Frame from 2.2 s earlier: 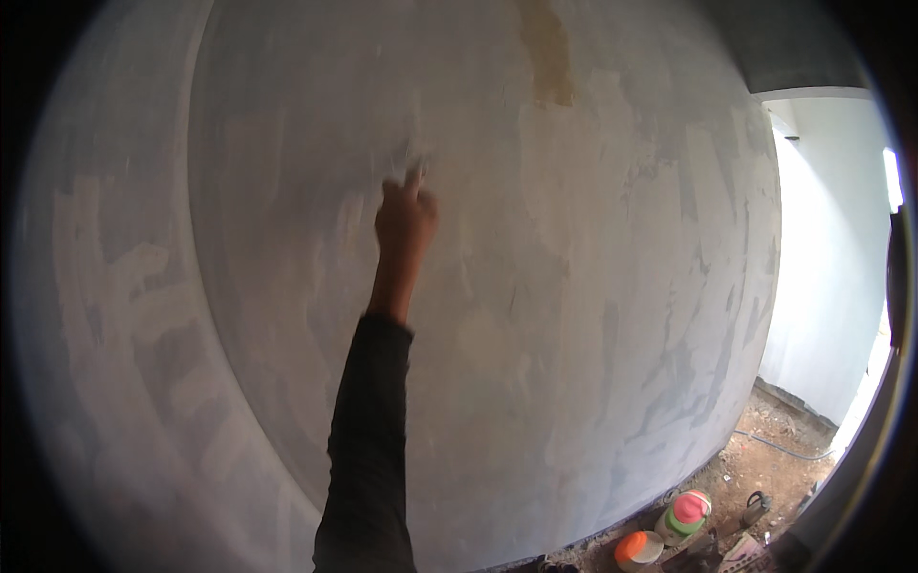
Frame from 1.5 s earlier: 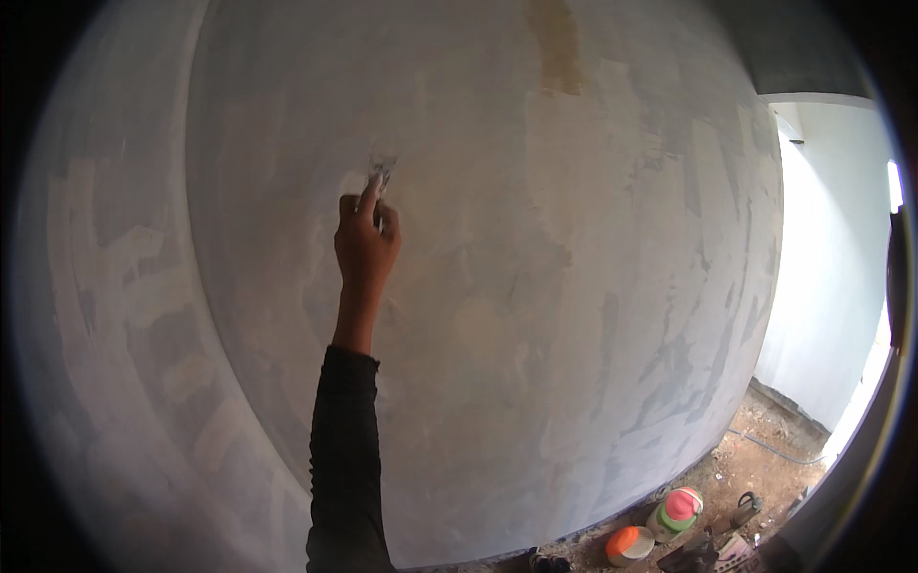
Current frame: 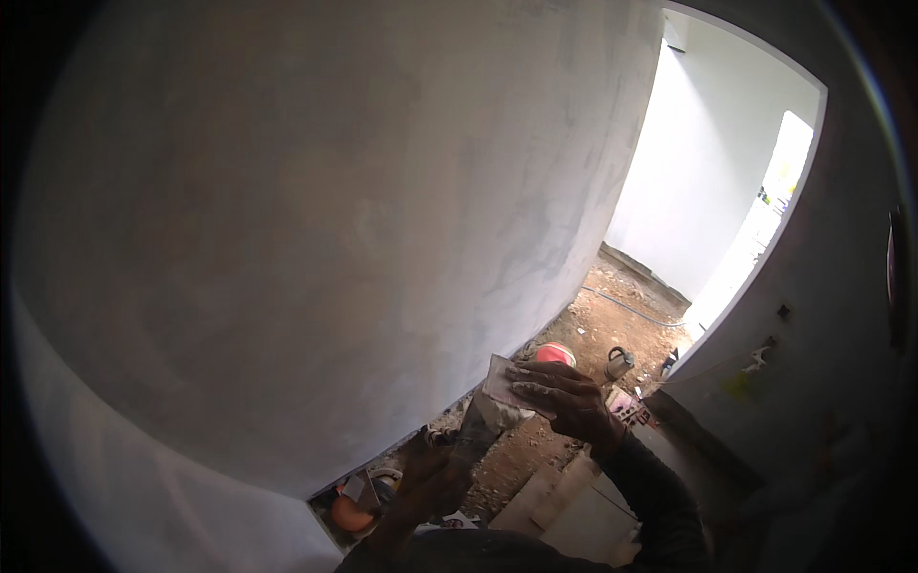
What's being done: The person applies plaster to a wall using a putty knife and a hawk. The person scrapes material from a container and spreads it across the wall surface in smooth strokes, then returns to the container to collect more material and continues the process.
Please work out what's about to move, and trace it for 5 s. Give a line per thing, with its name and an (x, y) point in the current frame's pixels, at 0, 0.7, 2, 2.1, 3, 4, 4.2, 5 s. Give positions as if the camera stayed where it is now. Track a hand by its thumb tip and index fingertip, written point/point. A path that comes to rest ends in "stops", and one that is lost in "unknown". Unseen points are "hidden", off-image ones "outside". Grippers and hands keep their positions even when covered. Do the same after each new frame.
narrow metal putty knife: (470, 438) (465, 444) (267, 489) (261, 496) (243, 499) (224, 467) (221, 461) (235, 460)
wide reddish plaster scraper: (516, 385) (536, 372) (433, 100) (431, 15) outside outside (140, 173) (305, 316)
left hand: (449, 468)/(460, 473) (476, 495)/(469, 485) (262, 516)/(275, 508) (261, 523)/(273, 517) (254, 527)/(259, 523) (234, 492)/(238, 486) (229, 481)/(234, 477) (246, 493)/(250, 493)
right hand: (533, 404)/(516, 388) (563, 391)/(552, 377) (458, 114)/(455, 97) (450, 21)/(449, 7) outside outside (157, 167)/(134, 160) (326, 314)/(298, 307)

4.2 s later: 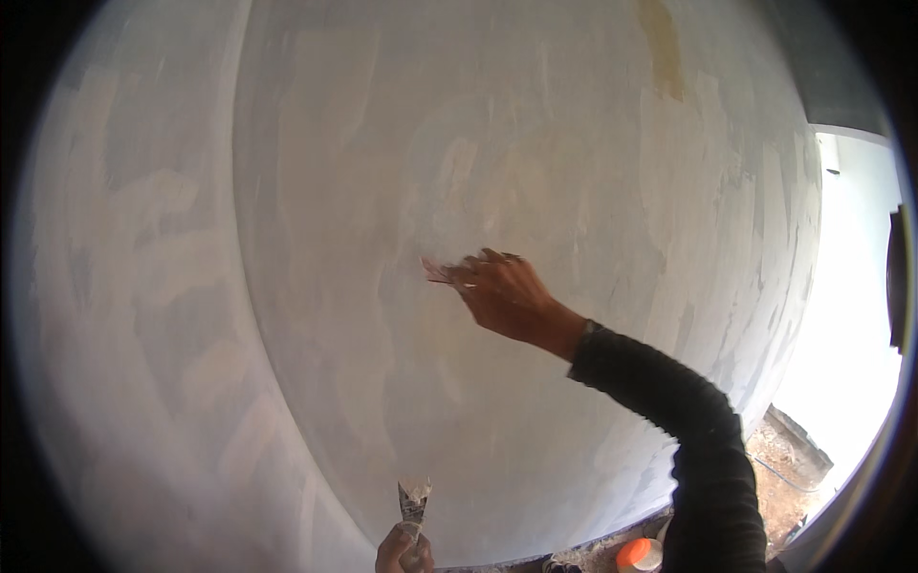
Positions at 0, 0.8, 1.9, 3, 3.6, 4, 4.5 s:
narrow metal putty knife: (412, 516) (425, 520) (466, 518) (470, 542) (467, 538) (446, 555) (460, 536)
wide reddish plaster scraper: (449, 274) (540, 431) (634, 340) (667, 306) (552, 525) hidden hidden
left hand: (409, 533)/(415, 531) (417, 547)/(420, 548) (460, 541)/(466, 547) (461, 563)/(467, 565) (463, 565)/(463, 558) outside outside/(445, 567)
right hand: (467, 276)/(444, 260) (558, 435)/(538, 423) (640, 349)/(626, 335) (663, 327)/(658, 307) (556, 528)/(545, 519) (547, 535)/(540, 526) (543, 541)/(537, 533)

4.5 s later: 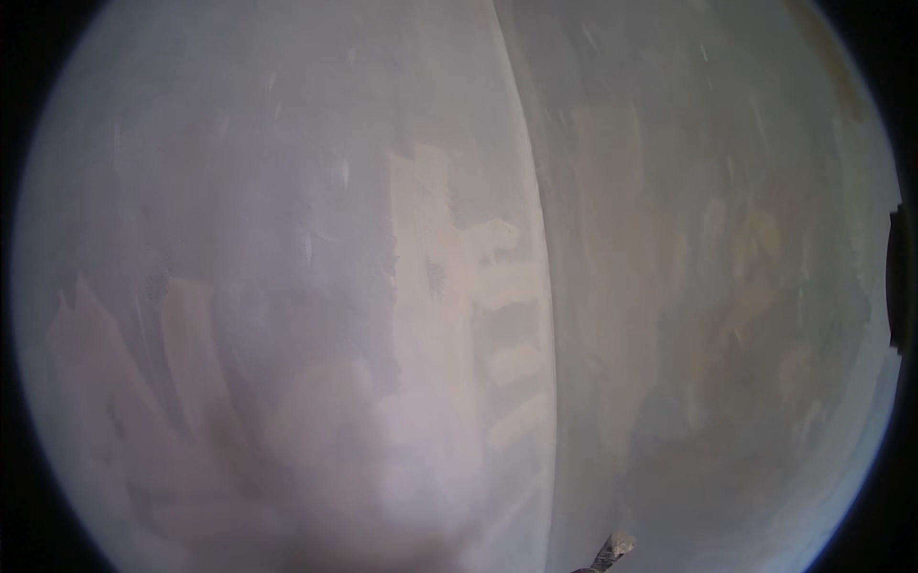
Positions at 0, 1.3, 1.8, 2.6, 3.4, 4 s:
narrow metal putty knife: (608, 556) (556, 494) (515, 545) (543, 562) outside outside
wide reddish plaster scraper: hidden (662, 474) (696, 539) outside outside outside
left hand: outside (534, 523)/(551, 517) (503, 559)/(519, 552) (539, 569)/(544, 572) outside outside
right hand: outside (661, 501)/(661, 484) (705, 541)/(701, 534) outside outside outside

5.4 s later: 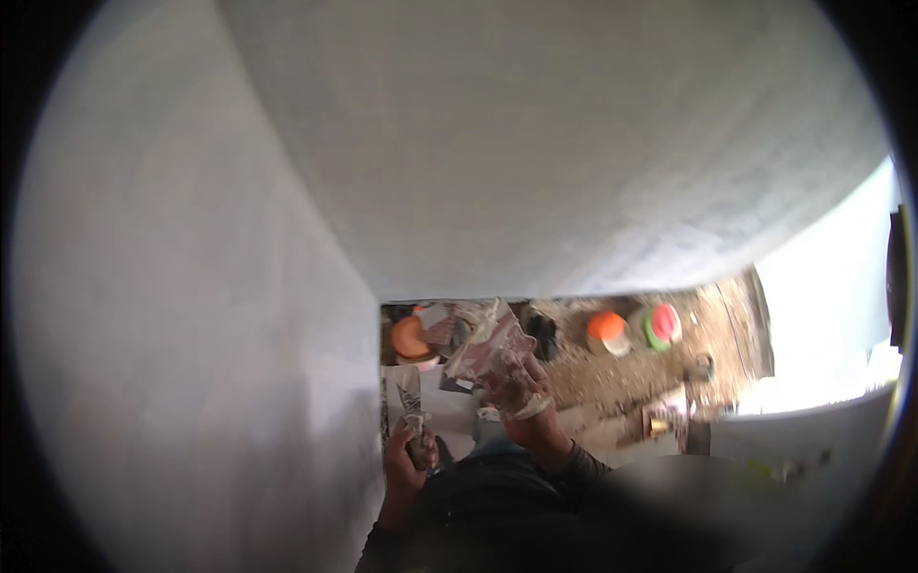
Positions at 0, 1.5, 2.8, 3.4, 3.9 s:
narrow metal putty knife: (413, 413) (486, 470) (499, 413) (536, 386) (446, 356)
wide reddish plaster scraper: (493, 348) (493, 408) (569, 334) (557, 230) (555, 292)
left hand: (411, 430)/(427, 422) (458, 473)/(488, 459) (471, 452)/(496, 435) (505, 427)/(528, 393) (450, 406)/(456, 379)
right hand: (505, 374)/(502, 347) (522, 424)/(518, 407) (587, 358)/(617, 329) (596, 270)/(577, 233) (578, 320)/(576, 301)

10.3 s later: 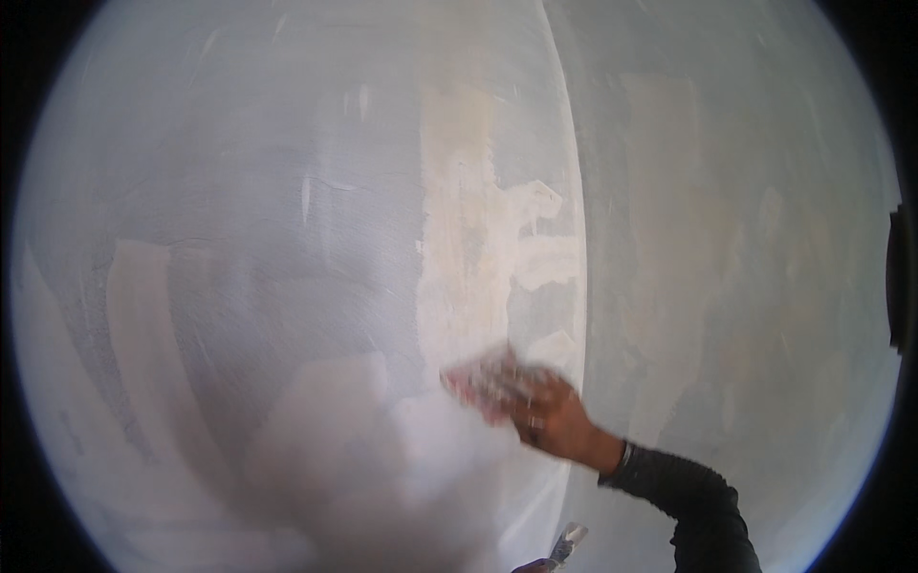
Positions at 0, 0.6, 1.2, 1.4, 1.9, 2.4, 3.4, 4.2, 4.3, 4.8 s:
narrow metal putty knife: hidden outside outside (374, 546) (372, 539) (356, 559) (143, 468) (112, 289) (124, 291) (181, 227)
wide reddish plaster scraper: (485, 380) (622, 34) (238, 375) (236, 58) (223, 69) hidden (160, 387) (249, 8) (240, 18) hidden
right hand: (518, 407)/(483, 388) (659, 96)/(618, 34) (274, 412)/(218, 361) (257, 80)/(234, 55) (231, 95)/(230, 65) unknown

